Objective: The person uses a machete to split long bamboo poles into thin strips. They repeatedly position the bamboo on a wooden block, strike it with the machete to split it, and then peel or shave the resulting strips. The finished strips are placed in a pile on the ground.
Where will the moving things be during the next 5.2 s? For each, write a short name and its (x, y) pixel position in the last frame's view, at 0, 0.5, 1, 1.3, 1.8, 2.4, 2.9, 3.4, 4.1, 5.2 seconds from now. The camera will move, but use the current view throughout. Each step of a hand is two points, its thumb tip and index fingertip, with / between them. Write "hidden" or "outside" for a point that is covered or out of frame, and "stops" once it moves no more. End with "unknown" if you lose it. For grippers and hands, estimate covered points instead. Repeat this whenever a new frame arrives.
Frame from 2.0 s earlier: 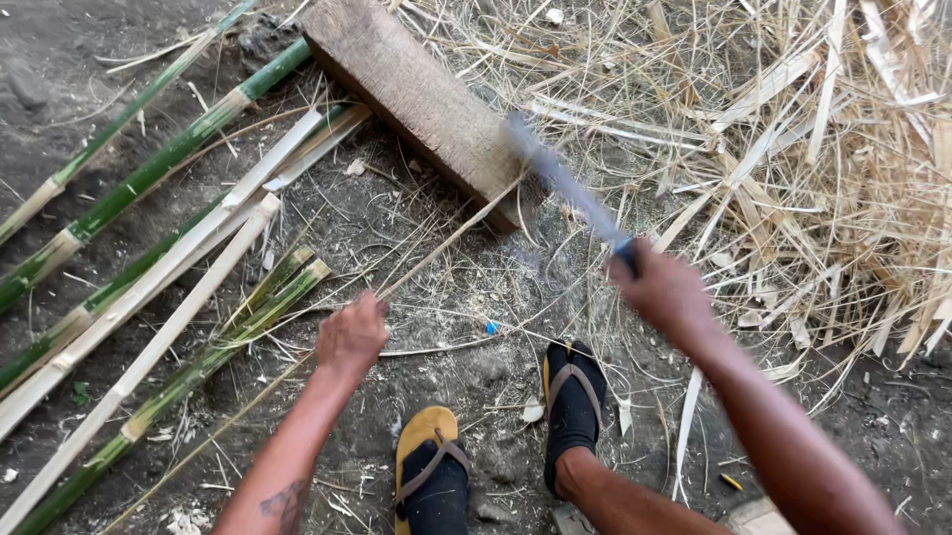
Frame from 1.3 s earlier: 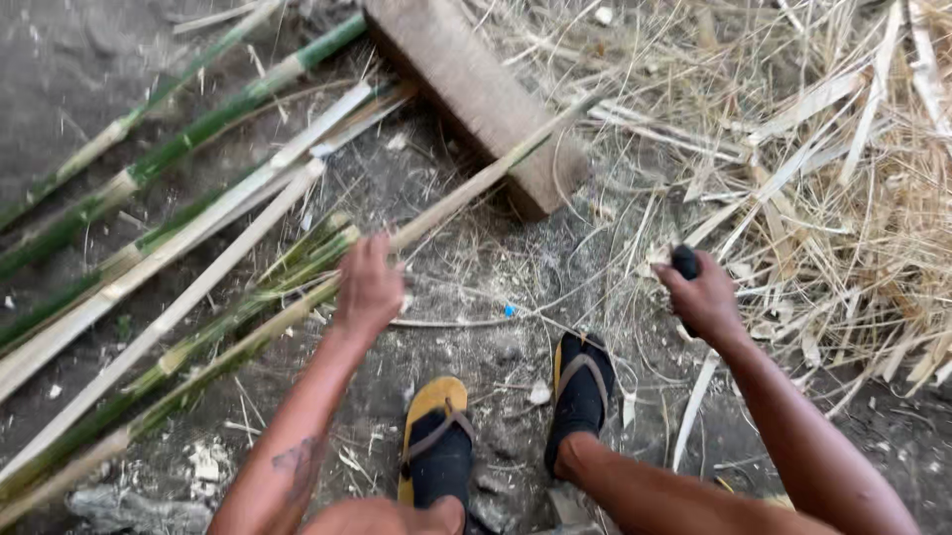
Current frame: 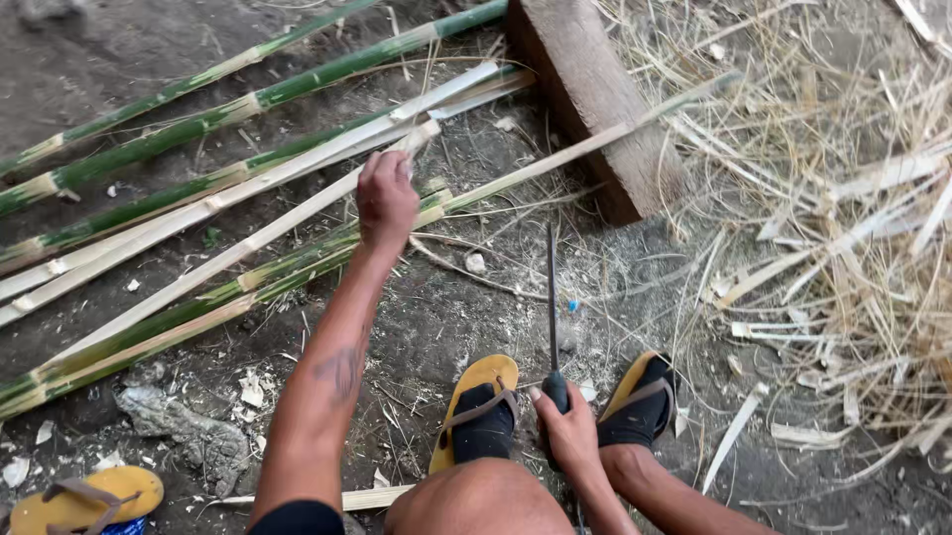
machete with dark handle: (553, 334) (600, 326) (628, 316) (723, 342) (736, 354) (589, 321) (576, 315) (575, 313) (608, 301) (572, 289)
long split bamboo strip: (342, 256) (342, 256) (342, 256) (342, 256) (333, 244) (321, 230) (440, 220) (425, 212) (468, 172) outside
bunch of thin bamboo shavings: (469, 270) (469, 270) (475, 288) (595, 186) hidden hidden hidden hidden hidden hidden
left hand: (404, 158)/(409, 161) (545, 187)/(564, 147) (480, 306)/(500, 283) (562, 195)/(570, 202) outside (296, 267)/(286, 257) (497, 228)/(477, 180) (428, 227)/(426, 237) (492, 197)/(482, 214) outside
right hand: (531, 388)/(540, 391) (564, 380)/(569, 387) (584, 368)/(585, 373) (646, 378)/(642, 379) (658, 384)/(655, 383) (561, 379)/(565, 377) (549, 371)/(552, 375) (544, 372)/(549, 372) (567, 372)/(570, 366) (558, 346)/(571, 335)

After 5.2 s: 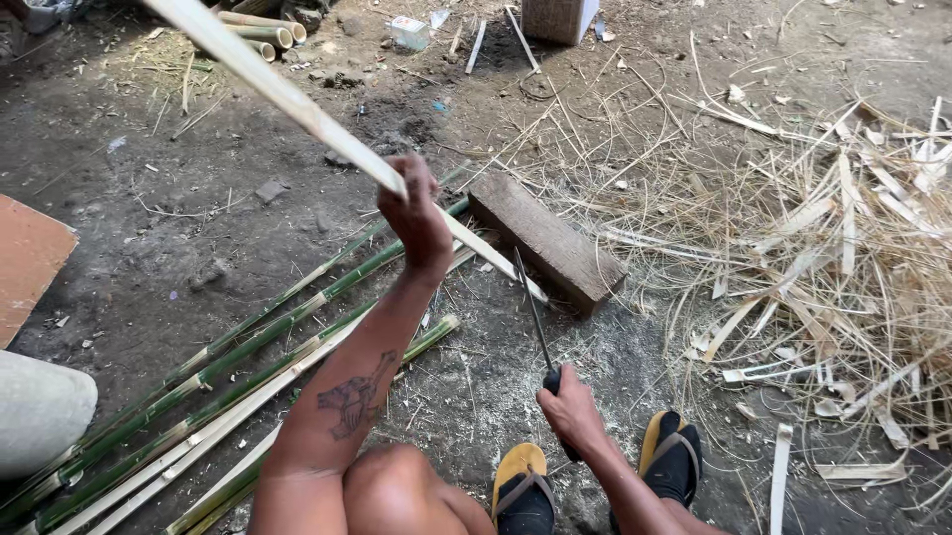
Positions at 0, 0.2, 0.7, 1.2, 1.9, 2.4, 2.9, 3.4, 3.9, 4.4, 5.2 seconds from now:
machete with dark handle: (541, 342) (525, 312) (474, 287) (526, 293) (508, 287) (500, 289) (492, 270) (529, 296) (540, 261) (555, 280) (563, 287)
long split bamboo strip: (342, 141) (339, 148) (310, 158) (305, 144) (314, 184) (300, 189) (319, 189) (297, 168) (374, 91) (394, 129) (379, 120)
left hand: (412, 157)/(425, 176) (401, 163)/(421, 184) (396, 175)/(415, 197) (379, 164)/(403, 187) (410, 187)/(416, 216) (412, 197)/(410, 224) (420, 193)/(422, 220) (395, 175)/(404, 203) (382, 73)/(405, 111) (433, 111)/(440, 153) (416, 100)/(430, 145)
right hand: (543, 387)/(556, 381) (519, 360)/(534, 370) (493, 351)/(503, 358) (533, 348)/(544, 348) (504, 344)/(515, 355) (500, 343)/(511, 355) (500, 333)/(512, 342) (524, 327)/(542, 330) (536, 306)/(554, 312) (548, 306)/(565, 317) (556, 319)/(568, 326)

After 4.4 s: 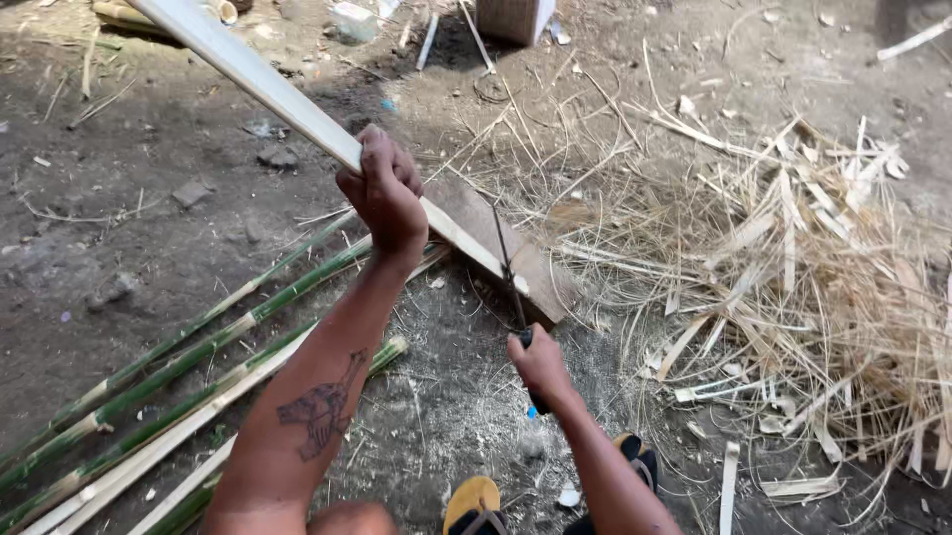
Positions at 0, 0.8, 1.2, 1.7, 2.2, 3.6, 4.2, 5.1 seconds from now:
machete with dark handle: (515, 294) (522, 298) (532, 300) (554, 330) (501, 286) (517, 274) (524, 287) (557, 332)
long split bamboo strip: (327, 134) (311, 123) (323, 112) (336, 139) (326, 176) (318, 161) (316, 152) (418, 122)
left hand: (373, 117)/(383, 165) (350, 104)/(370, 157) (343, 96)/(371, 138) (377, 146)/(408, 174) (450, 179)/(454, 230) (465, 200)/(463, 243) (433, 175)/(423, 218) (487, 163)/(466, 159)
right hand: (508, 323)/(525, 333) (515, 333)/(527, 340) (520, 339)/(531, 347) (549, 373)/(555, 382) (507, 367)/(516, 376) (527, 381)/(536, 384) (539, 357)/(547, 359) (559, 368)/(571, 386)

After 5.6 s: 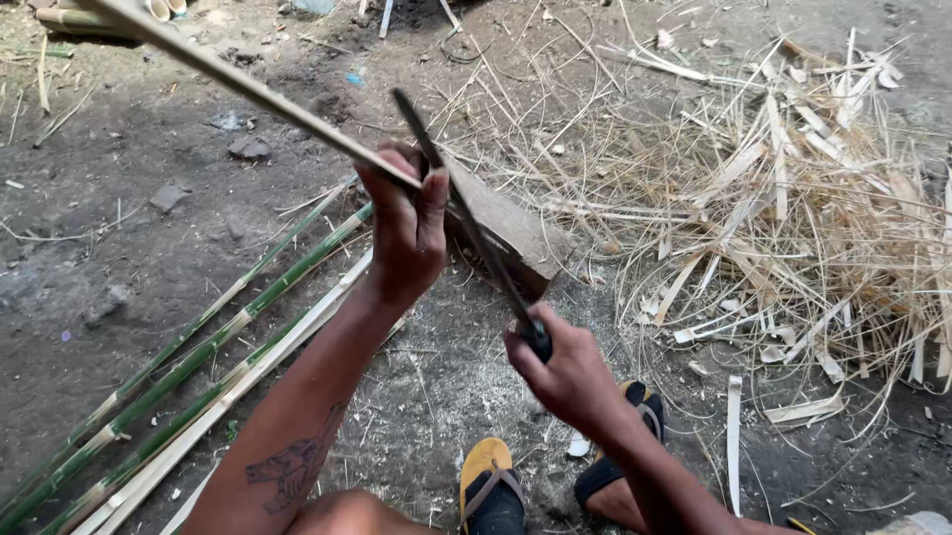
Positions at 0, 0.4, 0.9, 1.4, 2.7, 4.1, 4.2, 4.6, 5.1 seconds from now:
machete with dark handle: (480, 245) (490, 247) (534, 292) (482, 225) (568, 309) (571, 354) stops
long split bamboo strip: (305, 122) (294, 139) (291, 131) (302, 116) (265, 181) (233, 455) (247, 450) (264, 436) (304, 448)
left hand: (444, 172)/(414, 171) (445, 189)/(417, 192) (400, 158)/(372, 170) (456, 172)/(422, 165) (331, 176)/(307, 181) (403, 378)/(394, 378) (424, 363)/(419, 359) (473, 312)/(482, 302) (396, 367)/(406, 352)
right hand: (507, 333)/(515, 336) (514, 334)/(526, 341) (540, 333)/(546, 338) (498, 328)/(513, 339) (562, 348)/(568, 357) (523, 346)/(527, 325) (529, 331)/(530, 310) (563, 271)/(568, 259) (501, 306)/(490, 273)

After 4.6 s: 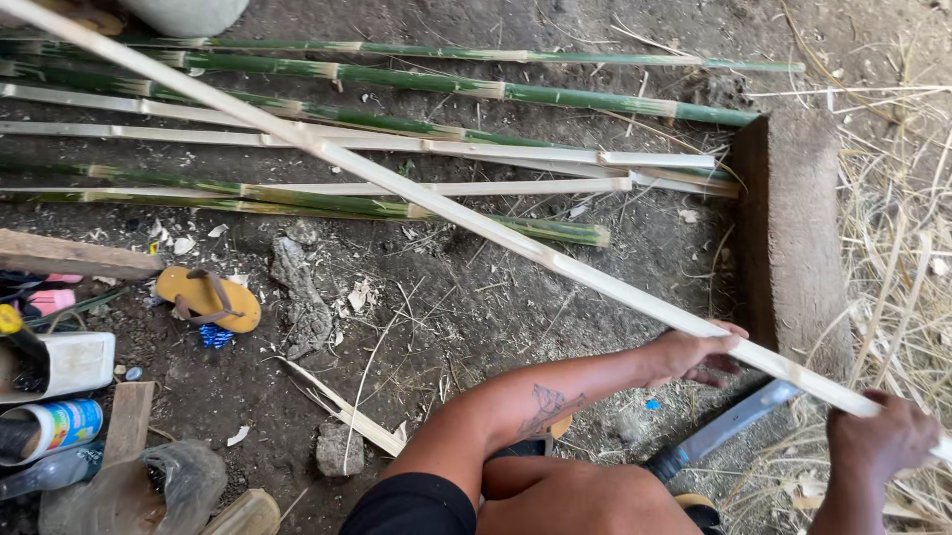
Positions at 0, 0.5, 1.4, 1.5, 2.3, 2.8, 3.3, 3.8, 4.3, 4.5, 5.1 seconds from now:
machete with dark handle: (717, 431) (717, 431) (717, 431) (717, 431) (717, 431) (717, 431) (717, 431) (792, 453) (853, 489) (796, 447) (773, 403)
long split bamboo strip: (476, 223) (490, 264) (359, 201) (359, 201) (388, 214) (467, 212) stops
pale split bamboo strip: (372, 189) (372, 189) (372, 189) (453, 171) (347, 166) (501, 194) stops
green-skinned split bamboo strip: (327, 207) (327, 207) (327, 207) (327, 207) (393, 219) (436, 241) stops
pale split bamboo strip: (372, 144) (372, 144) (372, 144) (372, 144) (372, 144) (483, 159) (758, 220) (688, 229) (752, 269) (822, 345) (786, 332)
left hand: (734, 338)/(747, 337) (613, 291)/(630, 289) (496, 233)/(507, 165) (495, 237)/(500, 186) (559, 248)/(570, 214) (539, 163)/(552, 149) (764, 231)/(779, 228) (631, 259)/(633, 200) (819, 284)/(840, 263) (784, 321)/(822, 276) (696, 322)/(696, 313)
right hand: (843, 395)/(867, 396) (748, 351)/(780, 316) (616, 292)/(629, 268) (621, 279)/(634, 257) (613, 215)/(611, 209) (610, 264)/(628, 243) (726, 370)/(732, 364) (725, 474)/(772, 494) (768, 470)/(776, 482) (759, 442)/(765, 452) (712, 427)/(730, 439)

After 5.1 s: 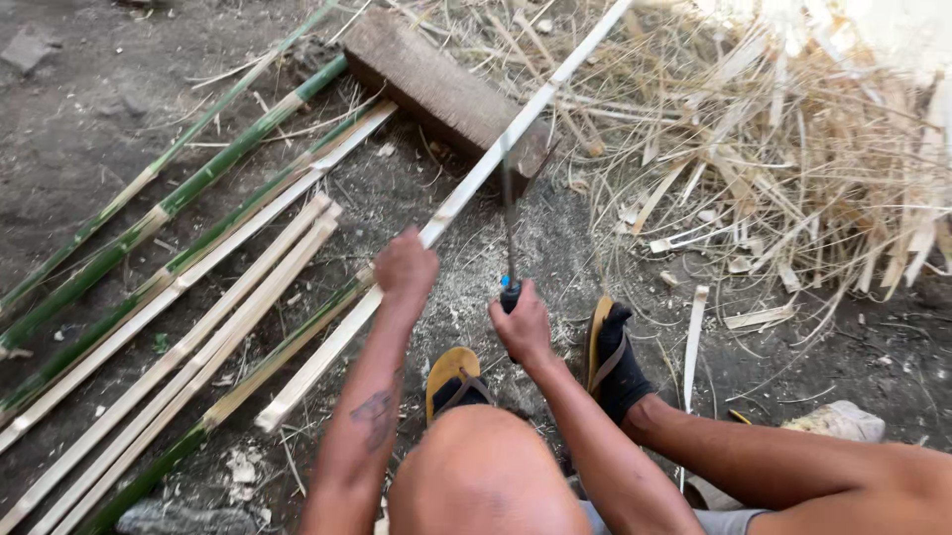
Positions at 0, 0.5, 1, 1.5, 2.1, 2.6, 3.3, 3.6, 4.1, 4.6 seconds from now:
machete with dark handle: (510, 245) (458, 244) (409, 292) (487, 197) (501, 187) (497, 196) (422, 292) (468, 234) (517, 181) (457, 200)
green-skinned split bamboo strip: (223, 409) (223, 409) (223, 409) (223, 409) (223, 409) (153, 393) (96, 373) stops
pale split bamboo strip: (454, 205) (482, 185) (465, 192) (460, 192) (452, 201) (471, 200) (463, 198) (453, 216) (439, 217) (451, 178)
left hand: (420, 253)/(414, 248) (392, 326)/(381, 326) (352, 351)/(344, 354) (327, 362)/(321, 368) (328, 394)/(322, 396) (281, 297)/(280, 301) (353, 338)/(348, 347) (332, 354)/(321, 356) (326, 355)/(308, 356) (329, 320)/(327, 328)
right hand: (496, 303)/(513, 296) (488, 292)/(511, 286) (478, 305)/(490, 289) (507, 252)/(521, 246) (522, 233)/(545, 221) (506, 262)/(530, 255) (477, 316)/(493, 301) (496, 276)/(518, 269) (522, 229)/(549, 224) (478, 272)/(502, 266)

